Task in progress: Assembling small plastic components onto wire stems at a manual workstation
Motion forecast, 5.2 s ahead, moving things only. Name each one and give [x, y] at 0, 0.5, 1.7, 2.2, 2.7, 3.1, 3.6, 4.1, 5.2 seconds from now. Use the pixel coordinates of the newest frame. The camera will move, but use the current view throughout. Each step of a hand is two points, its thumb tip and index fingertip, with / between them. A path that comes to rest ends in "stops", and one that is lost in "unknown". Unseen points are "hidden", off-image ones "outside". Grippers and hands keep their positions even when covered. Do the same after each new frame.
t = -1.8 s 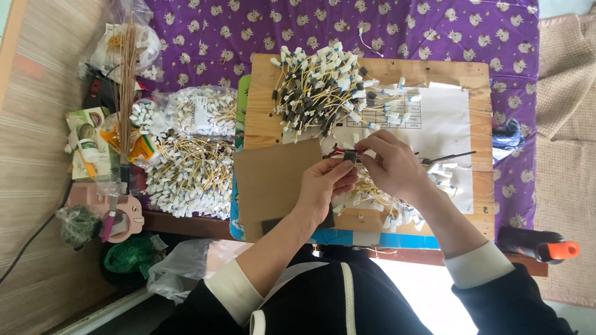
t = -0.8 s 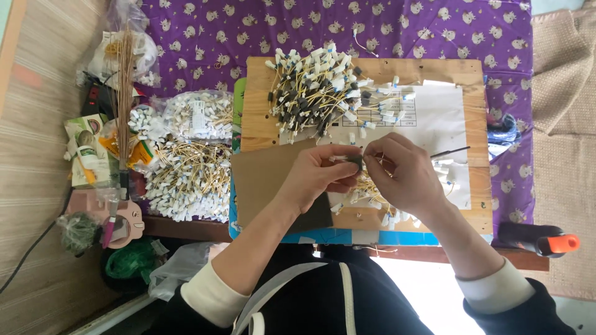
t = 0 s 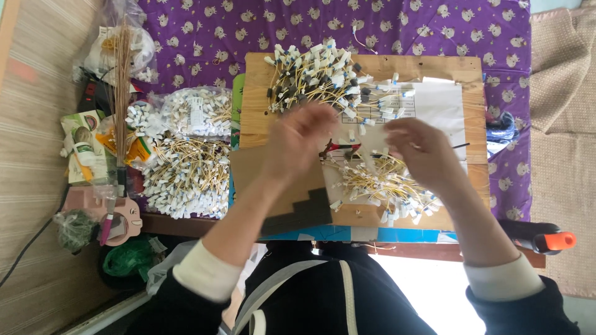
yellow wire with white connectors: hidden [379, 159] [349, 145] [350, 149] [353, 149] [351, 150] [351, 161] [331, 112] hidden
small black foam strip: hidden hidden [345, 151] [347, 154] [350, 145] [351, 150] [352, 160] hidden hidden
left hand: [333, 128]/[342, 117] [314, 205]/[311, 188] [348, 159]/[344, 156] [350, 147]/[344, 158] [319, 120]/[354, 142] [352, 153]/[348, 138] [357, 172]/[366, 140] [335, 126]/[346, 122] [312, 220]/[296, 213]
right hand: [396, 137]/[386, 129] [387, 165]/[384, 161] [358, 149]/[356, 142] [363, 148]/[355, 145] [365, 147]/[360, 149] [366, 152]/[363, 151] [364, 161]/[367, 161] [394, 143]/[384, 127] [354, 139]/[352, 137]

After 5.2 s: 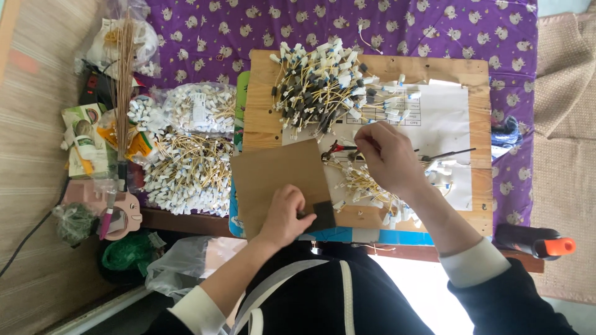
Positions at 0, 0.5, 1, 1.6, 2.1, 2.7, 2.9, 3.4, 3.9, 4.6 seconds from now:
yellow wire with white connectors: [359, 142] [335, 148] [354, 153] [353, 148] [353, 148] [356, 149] [362, 153] [358, 160] [362, 168] [329, 104]
small black foam strip: [304, 214] [298, 176] [357, 168] [347, 157] [350, 152] [354, 141] [359, 153] [360, 161] [359, 169] hidden
left hand: [313, 220]/[298, 213] [301, 182]/[288, 144] [351, 167]/[347, 161] [353, 165]/[347, 164] [354, 153]/[348, 157] [329, 129]/[357, 146] [352, 144]/[362, 147] [338, 137]/[349, 131] [358, 164]/[353, 137] [331, 119]/[339, 114]
right hand: [360, 141]/[358, 139] [338, 146]/[335, 145] [358, 153]/[358, 138] [360, 151]/[359, 140] [361, 150]/[360, 140] [368, 147]/[363, 149] [371, 152]/[367, 153] [374, 163]/[371, 165] [371, 167]/[365, 169] [417, 144]/[406, 136]

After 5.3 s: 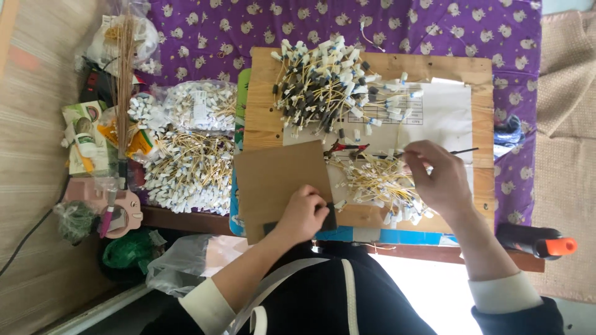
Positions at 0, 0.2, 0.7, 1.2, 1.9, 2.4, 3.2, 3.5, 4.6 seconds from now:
yellow wire with white connectors: [400, 152] [363, 149] [346, 145] [354, 148] [360, 147] [369, 168] [364, 178] [333, 142] hidden
small black foam strip: [325, 207] [323, 208] [328, 178] [349, 154] [355, 154] [370, 177] [370, 180] hidden hidden
left hand: [326, 210]/[323, 205] [329, 207]/[322, 210] [332, 188]/[326, 175] [352, 159]/[345, 155] [337, 144]/[363, 174] [366, 174]/[375, 161] [373, 191]/[382, 167] [336, 155]/[338, 157] [268, 228]/[271, 219]
right hand: [407, 156]/[400, 153] [374, 147]/[365, 145] [353, 147]/[349, 147] [365, 152]/[359, 143] [367, 145]/[367, 145] [380, 164]/[377, 166] [382, 179]/[375, 186] [380, 177]/[366, 179] [404, 125]/[399, 128]

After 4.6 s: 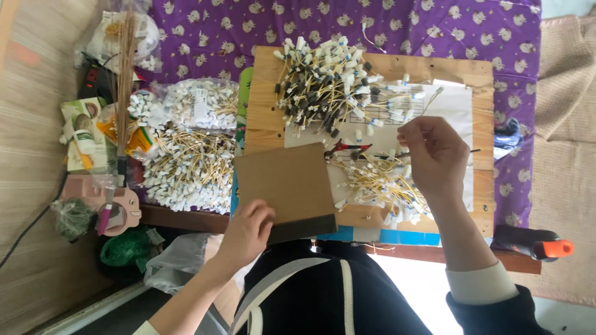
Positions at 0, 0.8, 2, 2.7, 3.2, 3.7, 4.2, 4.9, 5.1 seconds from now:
brown backing sheet with black foam strips: [285, 193] [274, 177] stops
yellow wire with white connectors: [421, 114] [379, 144] [358, 144] [358, 148] [366, 149] [362, 160] [367, 164] hidden hidden
small black foam strip: hidden hidden [353, 153] [356, 158] [362, 147] [365, 160] [369, 164] hidden hidden
left hand: [270, 226]/[273, 217] [262, 218]/[254, 196] [356, 158]/[352, 156] [361, 145]/[355, 153] [340, 127]/[370, 150] [368, 167]/[366, 147] [376, 174]/[384, 151] [261, 218]/[259, 196] [276, 217]/[272, 200]
right hand: [409, 124]/[404, 127] [384, 147]/[384, 144] [364, 144]/[359, 141] [369, 148]/[364, 147] [377, 152]/[373, 158] [382, 165]/[375, 165] [383, 167]/[379, 170] [399, 182]/[399, 181] [398, 180]/[400, 181]

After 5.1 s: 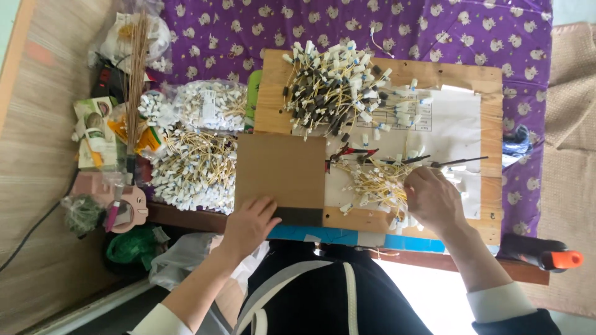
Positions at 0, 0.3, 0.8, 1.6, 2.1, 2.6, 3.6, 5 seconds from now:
yellow wire with white connectors: [404, 181] [404, 160] [352, 148] [362, 149] [365, 149] [361, 161] [382, 177] hidden
small black foam strip: hidden hidden [277, 218] [359, 155] [362, 152] [365, 161] [381, 179] hidden
left hand: [281, 220]/[277, 203] [282, 216]/[270, 219] [278, 222]/[267, 218] [363, 161]/[359, 162] [352, 149]/[373, 165] [374, 169]/[369, 149] [376, 181]/[397, 166] [292, 218]/[285, 217]
right hand: [404, 186]/[405, 188] [407, 161]/[400, 156] [357, 151]/[355, 149] [373, 154]/[369, 148] [376, 146]/[371, 146] [380, 164]/[378, 162] [387, 173]/[377, 183] [420, 166]/[434, 142]

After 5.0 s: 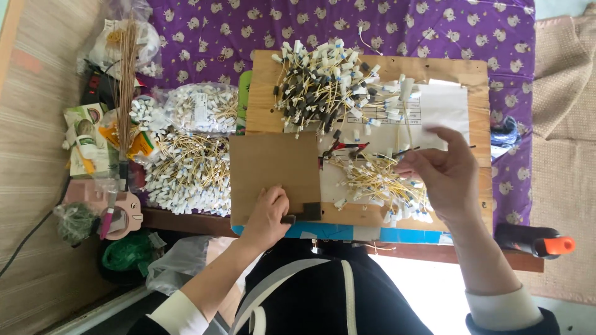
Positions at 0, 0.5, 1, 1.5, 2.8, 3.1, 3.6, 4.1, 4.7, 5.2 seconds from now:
yellow wire with white connectors: [407, 126] [405, 105] [365, 140] [353, 145] [355, 146] [360, 145] [362, 155] [362, 161] [350, 142] hidden
small black foam strip: [289, 220] [299, 186] [300, 179] [317, 176] [350, 149] [359, 140] [361, 155] [359, 160] hidden hidden
left hand: [287, 217]/[280, 215] [304, 193]/[295, 191] [300, 188]/[295, 182] [314, 185]/[310, 179] [353, 152]/[339, 168] [337, 132]/[363, 149] [366, 158]/[360, 144] [350, 148]/[357, 137] [355, 152]/[367, 148] [308, 215]/[310, 200]
right hand: [409, 157]/[422, 134] [388, 134]/[385, 127] [367, 151]/[363, 133] [359, 144]/[358, 141] [365, 144]/[361, 142] [373, 145]/[371, 146] [377, 155]/[374, 157] [373, 161]/[370, 166] [388, 149]/[377, 147] [391, 177]/[392, 178]

